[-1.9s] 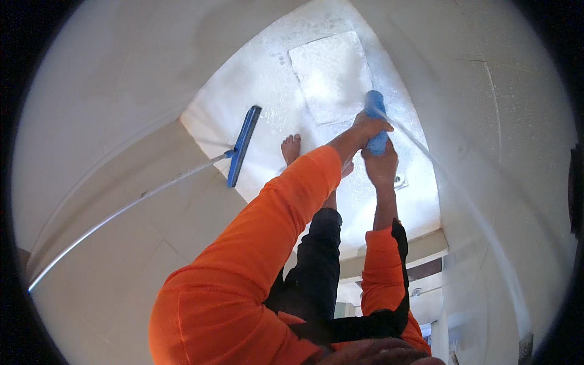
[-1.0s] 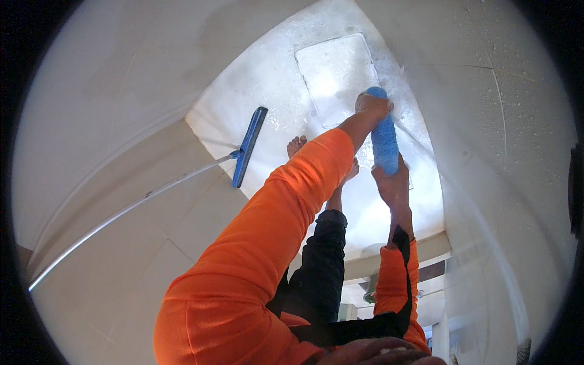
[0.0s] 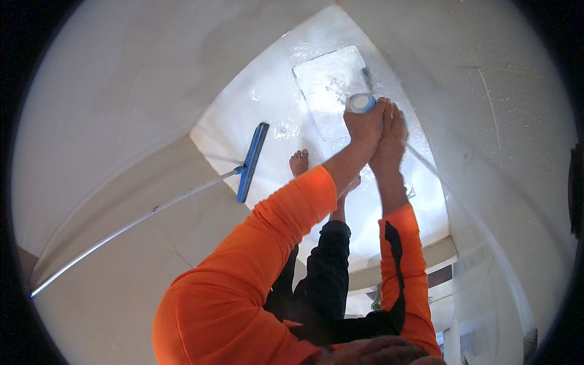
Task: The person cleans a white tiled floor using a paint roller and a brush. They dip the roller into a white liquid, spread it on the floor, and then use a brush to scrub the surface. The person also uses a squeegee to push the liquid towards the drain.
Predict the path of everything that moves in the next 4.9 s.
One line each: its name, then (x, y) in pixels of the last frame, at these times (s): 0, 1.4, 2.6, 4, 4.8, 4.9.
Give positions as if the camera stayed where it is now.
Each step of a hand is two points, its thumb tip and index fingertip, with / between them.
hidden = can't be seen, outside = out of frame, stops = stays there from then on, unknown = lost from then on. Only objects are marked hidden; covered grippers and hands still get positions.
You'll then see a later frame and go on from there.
blue paint roller: (363, 108) (385, 107) (390, 108) (384, 118) (392, 115) (391, 116)
left hand: (382, 101)/(370, 97) (399, 98)/(392, 86) (399, 116)/(390, 111) (380, 137)/(387, 135) (390, 129)/(393, 127) (389, 128)/(390, 125)
right hand: (374, 126)/(388, 103) (380, 127)/(388, 119) (397, 131)/(384, 134) (410, 145)/(398, 148) (416, 151)/(401, 148) (415, 151)/(397, 148)

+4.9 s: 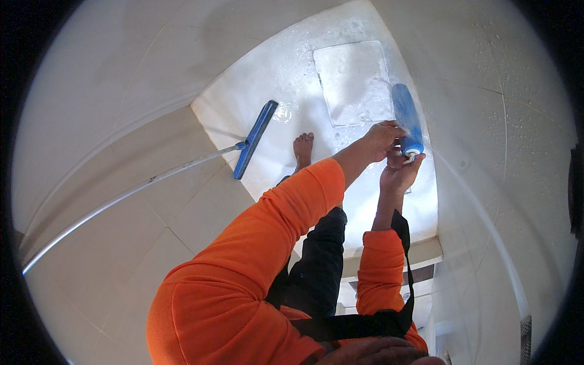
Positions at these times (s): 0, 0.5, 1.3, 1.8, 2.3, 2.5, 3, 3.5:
blue paint roller: (407, 120) (410, 121) (406, 120) (407, 122) (404, 127) (407, 126) (423, 126) (397, 128)
left hand: (404, 131)/(404, 128) (412, 129)/(407, 127) (398, 121)/(401, 126) (397, 124)/(400, 131) (393, 130)/(399, 137) (398, 130)/(404, 134) (411, 131)/(414, 131) (411, 141)/(405, 146)
right hand: (424, 157)/(408, 152) (424, 155)/(411, 152) (421, 148)/(406, 148) (419, 152)/(405, 151) (416, 159)/(401, 159) (418, 160)/(403, 160) (434, 168)/(418, 165) (413, 163)/(395, 163)

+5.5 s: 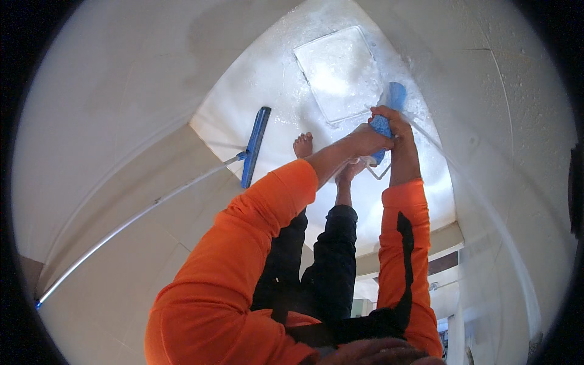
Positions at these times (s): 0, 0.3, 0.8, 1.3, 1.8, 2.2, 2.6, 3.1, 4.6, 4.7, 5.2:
blue paint roller: (385, 123) (382, 130) (380, 130) (388, 120) (367, 117) (378, 107) (400, 97) (388, 85) (382, 135) (383, 136) (382, 118)
left hand: (387, 149)/(382, 144) (377, 160)/(364, 144) (374, 159)/(368, 153) (389, 141)/(385, 143) (367, 142)/(365, 128) (378, 104)/(378, 113) (406, 102)/(404, 104) (402, 92)/(398, 89) (397, 95)/(382, 94) (394, 92)/(381, 94) (391, 134)/(387, 123)
right hand: (373, 107)/(372, 110) (382, 99)/(398, 102) (393, 101)/(384, 96) (421, 80)/(405, 75) (366, 109)/(374, 110) (361, 141)/(388, 119) (388, 138)/(401, 115) (383, 134)/(386, 130) (369, 156)/(377, 157) (369, 152)/(376, 154) (395, 122)/(388, 125)

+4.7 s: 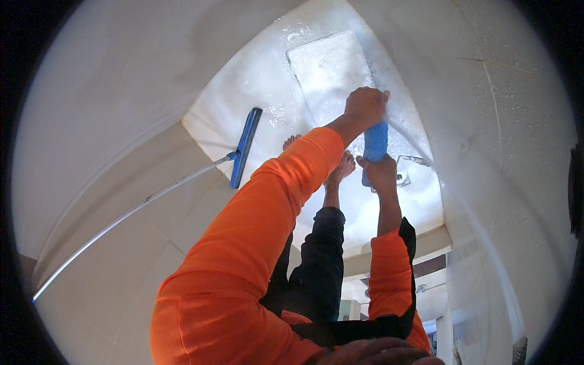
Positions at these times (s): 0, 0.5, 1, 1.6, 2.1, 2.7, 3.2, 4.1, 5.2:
blue paint roller: (376, 140) (376, 123) (377, 137) (367, 127) (369, 120) (375, 124) (371, 130) (378, 113) (377, 115)
left hand: (390, 98)/(377, 98) (384, 138)/(381, 127) (376, 164)/(372, 162) (364, 157)/(362, 151) (369, 133)/(372, 138) (368, 154)/(361, 148) (367, 156)/(357, 149) (379, 131)/(378, 131) (351, 121)/(362, 103)
right hand: (362, 155)/(369, 158) (389, 127)/(381, 129) (399, 97)/(388, 95) (371, 100)/(371, 100) (383, 112)/(368, 99) (404, 94)/(391, 87) (381, 102)/(388, 101) (377, 124)/(380, 105) (393, 127)/(386, 112)

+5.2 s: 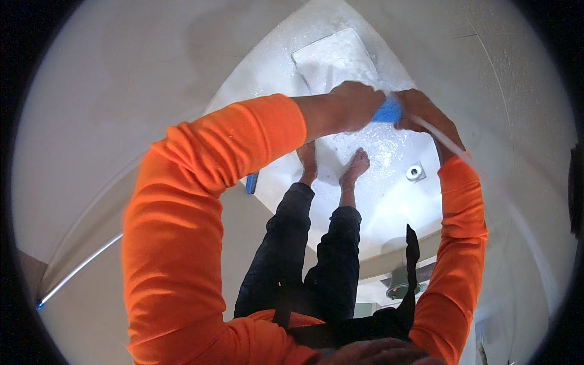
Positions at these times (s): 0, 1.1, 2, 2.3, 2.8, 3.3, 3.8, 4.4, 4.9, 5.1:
blue paint roller: (386, 109) (361, 91) (407, 116) (409, 112) (415, 109) (424, 117) (450, 147) (450, 160) (454, 161) (445, 150)
left hand: (361, 116)/(370, 97) (366, 93)/(361, 110) (384, 86)/(376, 90) (378, 88)/(358, 85) (374, 95)/(367, 91) (381, 90)/(383, 88) (433, 105)/(425, 97) (426, 107)/(418, 106) (432, 100)/(425, 113) (420, 94)/(402, 107)
right hand: (403, 120)/(395, 106) (394, 161)/(401, 146) (411, 150)/(393, 155) (416, 148)/(394, 152) (428, 151)/(403, 157) (431, 157)/(407, 163) (444, 186)/(421, 184) (442, 198)/(417, 195) (443, 198)/(418, 194) (435, 191)/(408, 191)

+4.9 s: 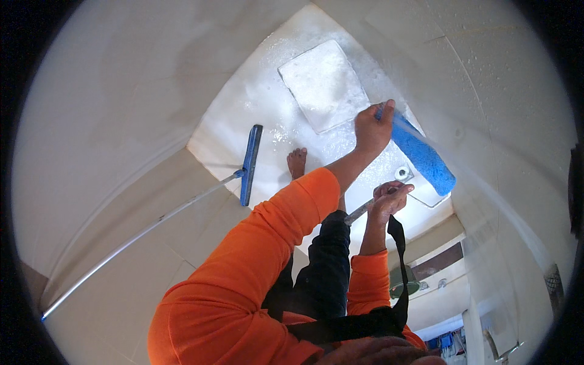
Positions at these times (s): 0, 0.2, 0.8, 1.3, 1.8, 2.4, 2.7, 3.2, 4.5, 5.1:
blue paint roller: (419, 152) (409, 144) (416, 145) (392, 147) (385, 141) (382, 142) (387, 142) (388, 143) (389, 116) (389, 114)
left hand: (390, 102)/(388, 114) (381, 97)/(367, 111) (386, 94)/(379, 100) (383, 109)/(387, 106) (387, 108)/(391, 103) (381, 110)/(384, 102) (384, 105)/(388, 104) (387, 107)/(392, 101) (389, 105)/(385, 97) (387, 115)/(384, 99)
right hand: (414, 187)/(391, 187) (404, 182)/(380, 185) (414, 182)/(390, 183) (389, 178)/(380, 185) (379, 173)/(375, 179) (378, 173)/(371, 178) (382, 173)/(375, 178) (381, 174)/(372, 179) (380, 147)/(376, 156) (377, 145)/(372, 158)

